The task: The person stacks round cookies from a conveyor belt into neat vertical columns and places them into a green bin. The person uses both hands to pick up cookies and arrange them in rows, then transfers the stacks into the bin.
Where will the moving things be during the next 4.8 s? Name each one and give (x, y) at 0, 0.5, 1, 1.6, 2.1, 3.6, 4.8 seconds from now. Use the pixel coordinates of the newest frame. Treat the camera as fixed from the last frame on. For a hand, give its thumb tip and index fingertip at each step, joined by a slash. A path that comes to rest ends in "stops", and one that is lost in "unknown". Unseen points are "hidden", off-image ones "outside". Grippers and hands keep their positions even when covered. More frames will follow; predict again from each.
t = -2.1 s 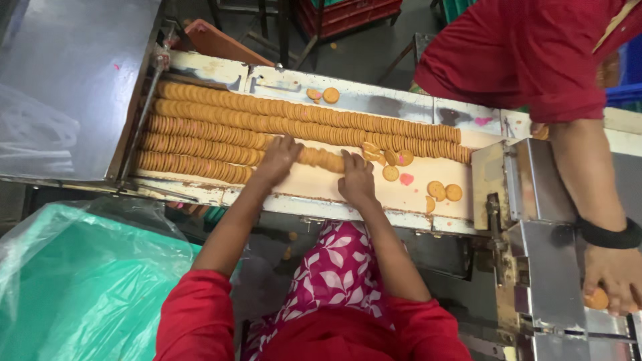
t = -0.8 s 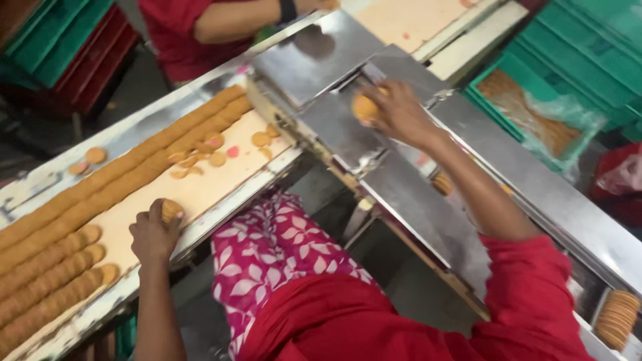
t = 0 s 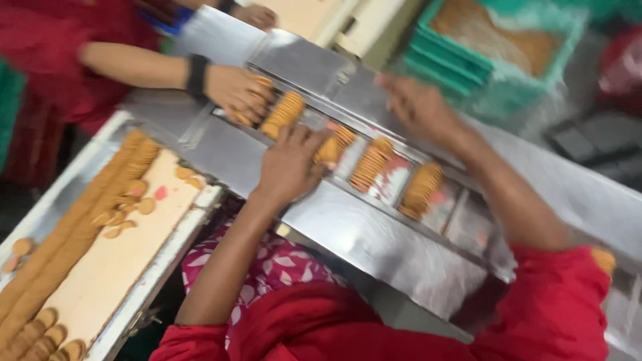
short stack of round cookies: (426, 130) (603, 151) (467, 159) hidden hidden hidden hidden
short stack of round cookies: (332, 146) (426, 192) hidden hidden hidden hidden hidden
row of round cookies: hidden hidden hidden outside (68, 336) outside outside
left hand: (327, 167)/(326, 131) (491, 267)/(501, 267) (328, 233)/(336, 221) outside outside outside outside
right hand: (392, 101)/(379, 79) (598, 149)/(606, 125) (457, 153)/(460, 154) (127, 289)/(123, 282) (101, 308)/(77, 293) (103, 285)/(76, 264) outside

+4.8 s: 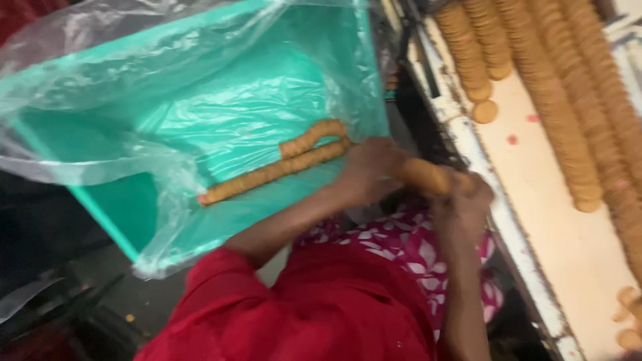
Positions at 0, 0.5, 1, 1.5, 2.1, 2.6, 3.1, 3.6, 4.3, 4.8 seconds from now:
row of round cookies: (423, 175) (271, 156) (308, 153) stops
short stack of round cookies: hidden hidden (599, 186) (601, 212) (604, 242) outside outside outside hidden hidden
short stack of round cookies: hidden hidden (574, 132) (580, 164) (579, 204) (583, 202) outside outside hidden hidden
short stack of round cookies: hidden hidden hidden hidden hidden hidden hidden hidden (575, 173) (557, 133)
short stack of round cookies: hidden hidden hidden hidden hidden hidden hidden hidden (566, 129) (549, 84)
left hand: (393, 186)/(399, 165) (257, 184)/(248, 158) (412, 147)/(430, 128) (552, 158)/(586, 150) (568, 226)/(603, 208) (574, 219)/(605, 205) outside outside (484, 292)/(516, 290) (490, 77)/(516, 63)
right hand: (434, 196)/(449, 173) (317, 172)/(312, 146) (582, 241)/(635, 245) (578, 227)/(627, 221) (561, 226)/(605, 218) outside outside outside outside (517, 159)/(554, 144)

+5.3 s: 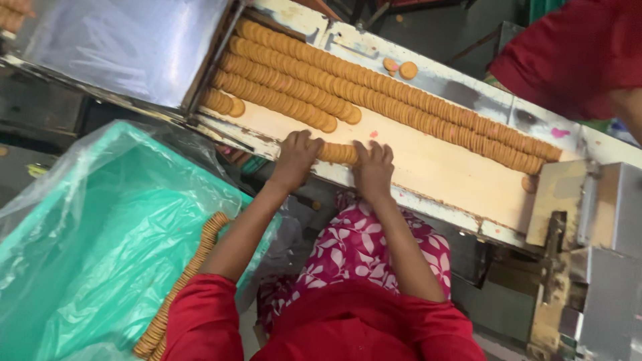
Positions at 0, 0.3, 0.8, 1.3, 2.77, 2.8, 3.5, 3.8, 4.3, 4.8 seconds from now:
short stack of round cookies: (351, 155) (370, 159) (362, 160) outside outside outside hidden hidden hidden hidden
short stack of round cookies: (321, 150) (333, 156) (320, 160) (352, 171) outside outside hidden hidden hidden hidden
short stack of round cookies: hidden hidden hidden hidden hidden hidden (343, 130) (343, 130) (335, 127) (365, 153)
short stack of round cookies: hidden hidden hidden hidden hidden hidden (298, 112) (298, 112) (292, 106) (333, 140)
left hand: (313, 155)/(318, 138) (331, 168)/(332, 138) (331, 169)/(328, 144) (345, 173)/(336, 151) outside outside (297, 194)/(295, 173) (262, 139)/(257, 119) (269, 104)/(275, 94) (330, 154)/(331, 132)
right hand: (353, 167)/(354, 139) (343, 171)/(349, 145) (342, 170)/(348, 146) outside outside outside (350, 182)/(354, 161) (337, 157)/(350, 136) (347, 145)/(359, 120) (369, 166)/(374, 142)

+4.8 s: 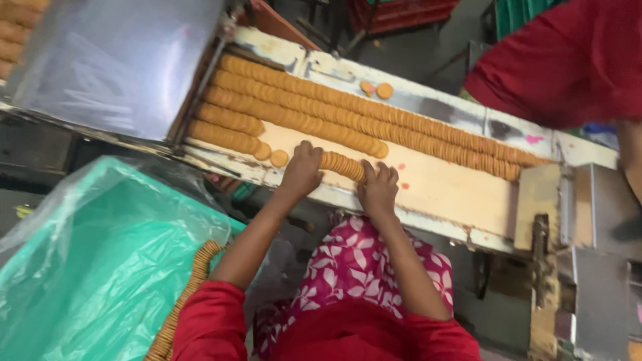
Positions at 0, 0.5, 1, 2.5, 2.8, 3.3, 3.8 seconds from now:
short stack of round cookies: (356, 170) (368, 185) (491, 181) hidden hidden hidden hidden
short stack of round cookies: (324, 159) (336, 177) (384, 170) hidden hidden hidden hidden
row of round cookies: hidden hidden hidden (368, 152) (337, 137) (364, 155) (374, 175)
left hand: (321, 172)/(320, 152) (347, 198)/(354, 173) (408, 199)/(413, 174) (374, 236)/(383, 218) (289, 146)/(297, 124) (342, 162)/(350, 141) (362, 188)/(368, 159)
right hand: (359, 182)/(362, 159) (354, 199)/(363, 176) (508, 214)/(532, 187) (406, 198)/(417, 171) (372, 159)/(385, 140) (386, 175)/(390, 153) (371, 190)/(380, 165)

